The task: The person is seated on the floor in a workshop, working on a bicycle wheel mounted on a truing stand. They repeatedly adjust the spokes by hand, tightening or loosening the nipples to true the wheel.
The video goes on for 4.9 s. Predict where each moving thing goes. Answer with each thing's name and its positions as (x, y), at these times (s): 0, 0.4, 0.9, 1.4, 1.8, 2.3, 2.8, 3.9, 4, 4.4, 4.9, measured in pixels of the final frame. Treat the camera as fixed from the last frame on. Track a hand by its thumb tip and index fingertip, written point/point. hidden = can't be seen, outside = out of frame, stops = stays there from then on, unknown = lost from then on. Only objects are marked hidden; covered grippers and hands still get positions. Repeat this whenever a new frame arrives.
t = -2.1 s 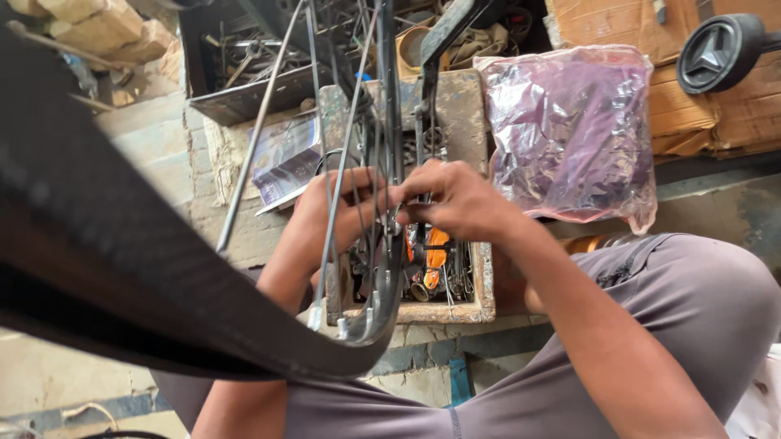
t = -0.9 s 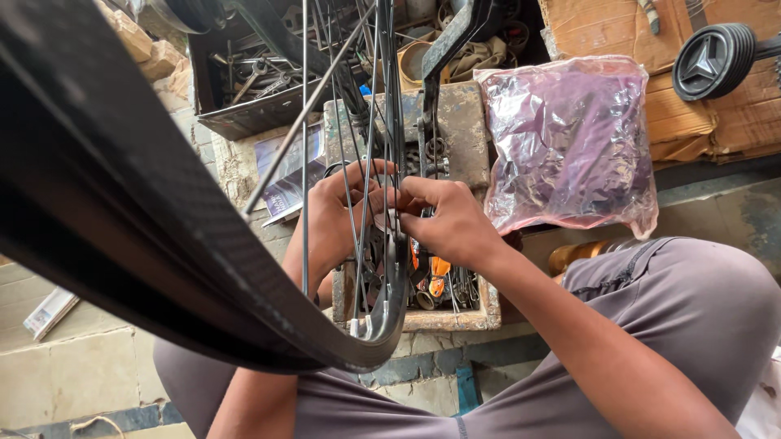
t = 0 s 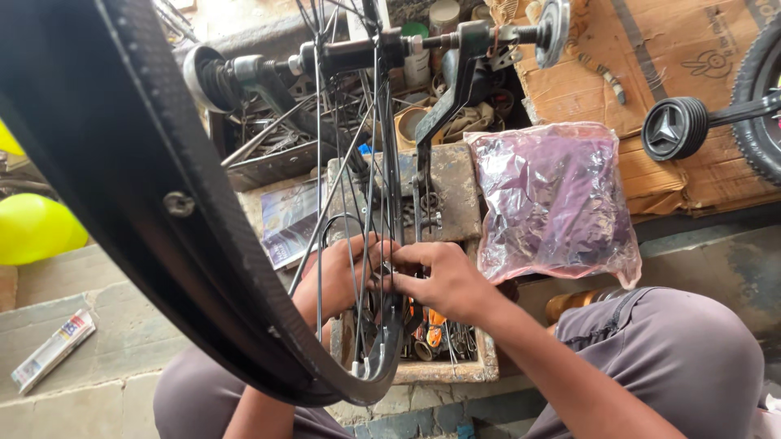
black spoked bicycle wheel: (238, 238) (241, 225) (215, 278) (259, 261) (250, 275) (252, 284) (239, 290) (266, 270) (265, 271) (250, 271) (210, 311)
small round metal spoke wrench: (386, 276) (388, 277) (388, 267) (408, 252) (396, 267) (393, 272) (396, 275) (390, 272) (391, 268) (393, 281) (392, 271)
left hand: (382, 254)/(390, 251) (383, 245)/(388, 250) (375, 233)/(381, 242) (377, 222)/(390, 223) (394, 242)/(399, 228) (392, 243)/(391, 243) (386, 253)/(391, 253) (386, 244)/(387, 241) (389, 247)/(389, 246) (388, 255)/(387, 251) (382, 254)/(377, 253)
right hand: (390, 283)/(392, 265) (392, 287)/(389, 259) (396, 264)/(390, 257) (406, 251)/(403, 243) (408, 262)/(402, 252) (397, 285)/(400, 258) (407, 277)/(397, 263) (396, 281)/(406, 272) (401, 279)/(406, 272) (402, 287)/(392, 277) (401, 270)/(393, 258)

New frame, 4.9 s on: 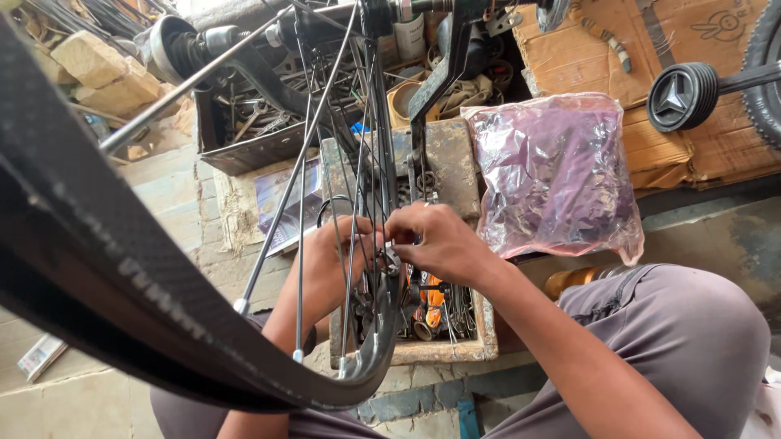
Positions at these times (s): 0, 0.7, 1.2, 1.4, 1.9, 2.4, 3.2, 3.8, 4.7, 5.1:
black spoked bicycle wheel: (201, 299) (258, 229) (273, 231) (266, 244) (275, 250) (293, 249) (224, 323) (230, 302) (205, 394) (214, 337)
small round metal spoke wrench: (388, 252) (388, 260) (403, 222) (395, 244) (398, 253) (396, 261) (413, 233) (392, 261) (386, 266) (397, 231)
left hand: (377, 236)/(373, 235) (346, 208)/(352, 196) (380, 216)/(391, 202) (379, 221)/(389, 202) (387, 236)/(391, 236) (391, 235)/(387, 227) (382, 226)/(382, 217) (384, 233)/(377, 225) (379, 236)/(376, 234) (366, 213)/(379, 212)
right hand: (397, 251)/(389, 239) (393, 259)/(383, 247) (409, 231)/(414, 221) (401, 251)/(405, 246) (405, 258)/(408, 244) (406, 267)/(400, 253) (416, 230)/(405, 220) (406, 267)/(389, 251) (403, 272)/(383, 257) (401, 239)/(397, 229)

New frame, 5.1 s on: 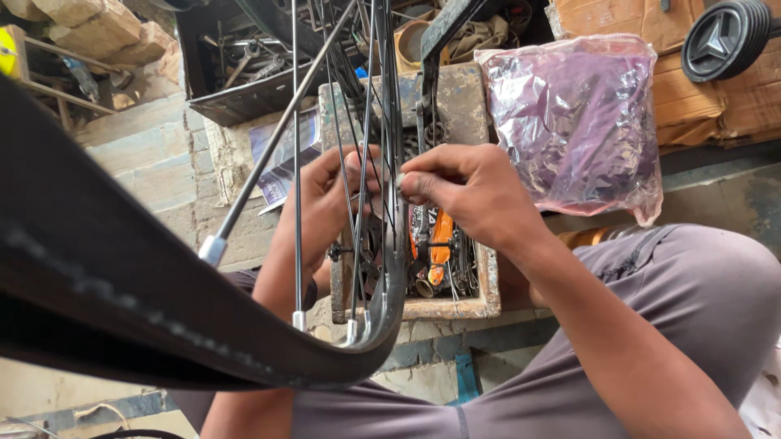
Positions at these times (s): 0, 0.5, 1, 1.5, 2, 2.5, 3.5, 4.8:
black spoked bicycle wheel: (207, 293) (210, 285) (211, 360) (277, 151) (258, 174) (215, 342) (232, 402) (211, 368)
small round metal spoke wrench: (402, 185) (380, 209) hidden hidden hidden (446, 161) (391, 220) (392, 225)
left hand: (369, 164)/(382, 164) (371, 179)/(381, 161) (394, 226)/(382, 197) (361, 232)/(365, 210) (362, 230)/(370, 216) (386, 189)/(383, 180) (387, 194)/(389, 193) (390, 193)/(389, 183)
right hand: (406, 193)/(402, 183) (384, 217)/(377, 195) (447, 196)/(438, 205) (369, 197)/(374, 179) (350, 185)/(358, 189) (455, 176)/(444, 158) (403, 219)/(389, 204) (397, 206)/(391, 196)

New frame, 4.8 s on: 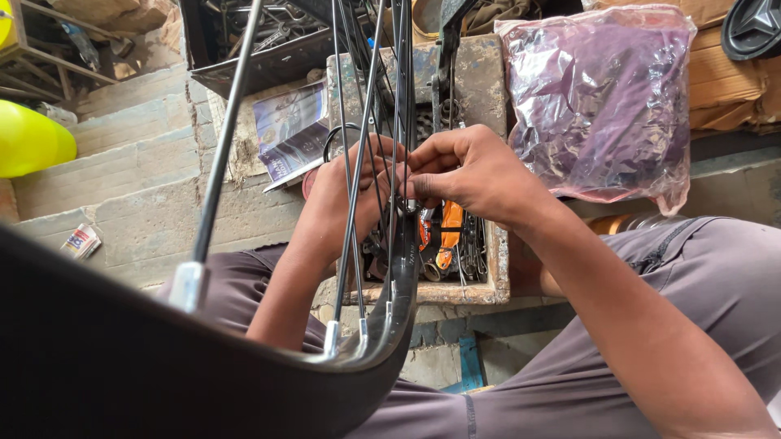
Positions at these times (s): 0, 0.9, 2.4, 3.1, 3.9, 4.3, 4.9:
black spoked bicycle wheel: (220, 341) (213, 307) (207, 294) (198, 285) (191, 245) (164, 131) (175, 104)
small round metal spoke wrench: (406, 202) (408, 208) (397, 202) (409, 168) (404, 189) (402, 197) (401, 197)
left hand: (406, 169)/(404, 158) (402, 145)/(404, 136) (393, 152)/(398, 152) (373, 131)/(379, 112) (403, 164)/(405, 158) (403, 161)/(401, 155) (400, 163)/(398, 154)
right hand: (412, 182)/(405, 172) (413, 206)/(396, 194) (411, 205)/(398, 178) (409, 164)/(399, 139) (416, 191)/(408, 175) (405, 211)/(399, 182) (410, 208)/(395, 189)

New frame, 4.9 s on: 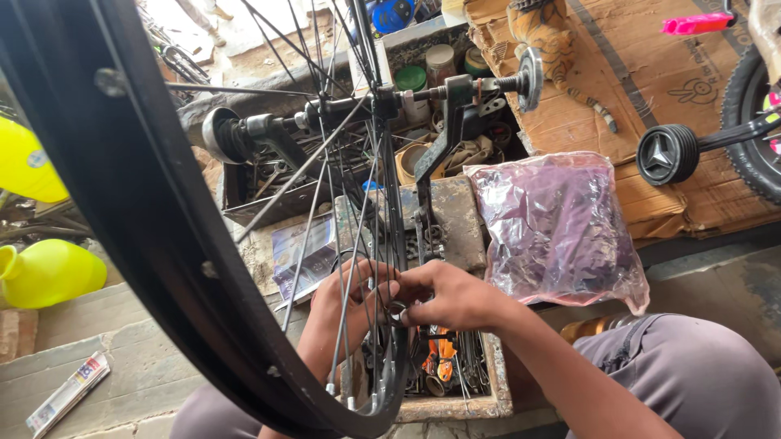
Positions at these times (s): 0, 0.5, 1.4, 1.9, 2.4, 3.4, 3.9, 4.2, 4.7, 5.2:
black spoked bicycle wheel: (220, 250) (240, 257) (270, 250) (276, 246) (227, 336) (280, 325) (207, 415) (215, 428) (288, 325) (278, 324)
small round metal spoke wrench: (398, 313) (395, 299) (402, 287) (399, 311) (393, 313) (396, 311) (401, 304) (399, 299) (407, 320) (401, 311)
left hand: (395, 284)/(393, 276) (395, 280)/(391, 282) (391, 283)/(385, 271) (391, 307)/(388, 288) (385, 289)/(391, 285) (392, 282)/(392, 281) (366, 251)/(379, 275) (386, 268)/(390, 256) (391, 276)/(390, 279) (385, 277)/(385, 277)
right hand: (405, 324)/(392, 306) (408, 310)/(391, 299) (409, 283)/(404, 272) (404, 301)/(401, 299) (409, 310)/(393, 302) (410, 313)/(391, 300) (411, 295)/(394, 288) (413, 289)/(395, 279) (420, 327)/(404, 306) (410, 313)/(404, 297)

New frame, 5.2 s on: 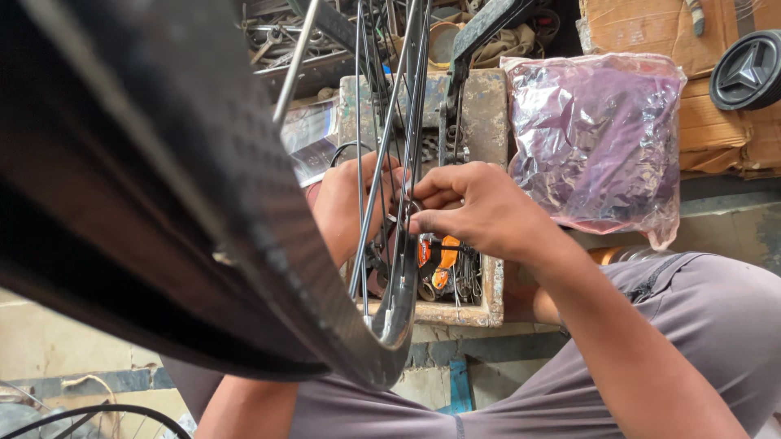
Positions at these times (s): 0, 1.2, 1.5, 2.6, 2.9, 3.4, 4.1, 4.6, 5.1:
black spoked bicycle wheel: (269, 213) (233, 256) (234, 254) (244, 228) (240, 238) (235, 259) (268, 220) (294, 214) (261, 221)
small round metal spoke wrench: (409, 216) (404, 220) (403, 223) (404, 214) (401, 214) (408, 206) (393, 220) (389, 232) (394, 213)
left hand: (394, 176)/(394, 176) (400, 173)/(400, 175) (401, 176)/(396, 181) (402, 190)/(411, 182) (399, 188)/(400, 189) (403, 188)/(404, 195) (398, 190)/(400, 187) (377, 161)/(384, 152) (383, 188)/(390, 180)
right hand: (419, 219)/(414, 201) (405, 232)/(400, 213) (422, 223)/(407, 215) (418, 212)/(405, 199) (413, 224)/(405, 203) (412, 206)/(406, 193) (399, 241)/(402, 224) (395, 236)/(401, 234) (411, 225)/(400, 212)

